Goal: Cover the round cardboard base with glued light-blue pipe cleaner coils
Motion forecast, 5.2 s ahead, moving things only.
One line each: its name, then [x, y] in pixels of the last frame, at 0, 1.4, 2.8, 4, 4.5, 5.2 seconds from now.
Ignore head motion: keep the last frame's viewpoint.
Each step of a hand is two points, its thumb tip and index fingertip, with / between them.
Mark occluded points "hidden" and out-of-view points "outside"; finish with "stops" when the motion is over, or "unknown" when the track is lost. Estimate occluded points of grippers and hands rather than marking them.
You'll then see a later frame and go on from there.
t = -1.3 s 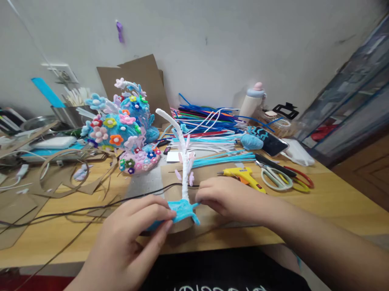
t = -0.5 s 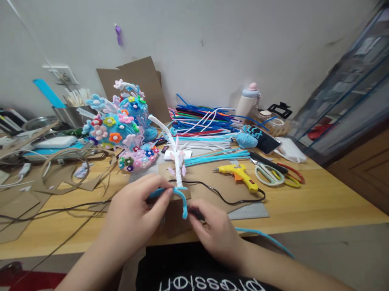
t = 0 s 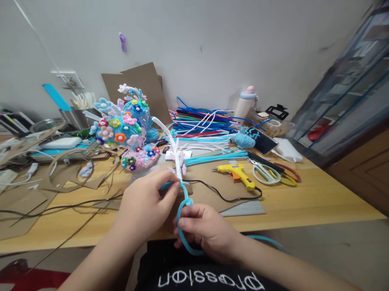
round cardboard base with blue coils and white flowered stem: [175, 186] [180, 187] [171, 180] [171, 178] [172, 181] [173, 184]
long light-blue pipe cleaner: [182, 234] hidden [237, 207] [179, 192] [201, 206] [207, 211]
left hand: [177, 184]/[176, 187] [185, 190]/[186, 195] [174, 177]/[173, 181] [175, 168]/[173, 174] [175, 168]/[172, 173] [174, 172]/[173, 175]

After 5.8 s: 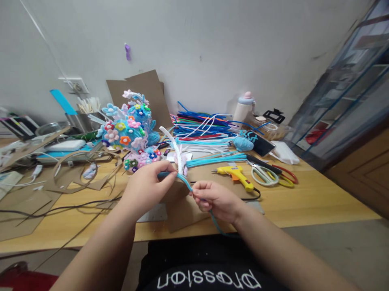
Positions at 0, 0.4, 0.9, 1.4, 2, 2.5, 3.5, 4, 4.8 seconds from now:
round cardboard base with blue coils and white flowered stem: [175, 184] [175, 185] [174, 189] [172, 195] [172, 194] [170, 195] [187, 204] stops
long light-blue pipe cleaner: [210, 213] [201, 191] [187, 193] [176, 203] [178, 197] [197, 208] hidden hidden hidden
left hand: [176, 173]/[175, 178] [176, 174]/[174, 179] [172, 186]/[171, 189] [164, 200]/[166, 202] [166, 196]/[167, 197] [173, 193]/[174, 195] [181, 219]/[180, 204] [187, 216]/[186, 204] [190, 227]/[179, 192]
right hand: [190, 189]/[191, 194] [195, 191]/[192, 193] [193, 196]/[190, 191] [181, 208]/[178, 201] [184, 197]/[179, 191] [179, 195]/[180, 194] [210, 218]/[202, 195] [206, 232]/[193, 199] [204, 222]/[191, 198]

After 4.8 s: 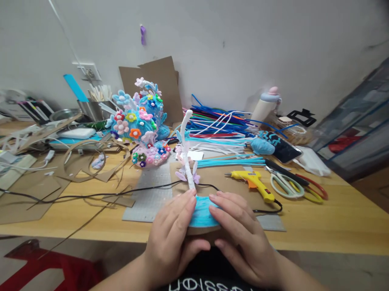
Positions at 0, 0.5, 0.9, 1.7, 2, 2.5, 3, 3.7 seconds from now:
round cardboard base with blue coils and white flowered stem: [201, 213] [199, 214] [204, 217] [218, 226] [211, 222] [207, 217] [200, 210] [208, 214]
long light-blue pipe cleaner: hidden [274, 249] [277, 252] hidden hidden hidden [225, 225] [235, 252]
left hand: [205, 243]/[195, 201] [201, 243]/[200, 199] [203, 230]/[209, 209] [198, 230]/[208, 223] [193, 237]/[195, 224] [193, 230]/[196, 212] [181, 218]/[180, 203] [197, 244]/[204, 242]
right hand: [220, 238]/[209, 211] [228, 228]/[208, 209] [226, 229]/[212, 207] [233, 232]/[230, 223] [229, 229]/[225, 222] [221, 225]/[213, 218] [231, 223]/[220, 212] [232, 235]/[229, 237]

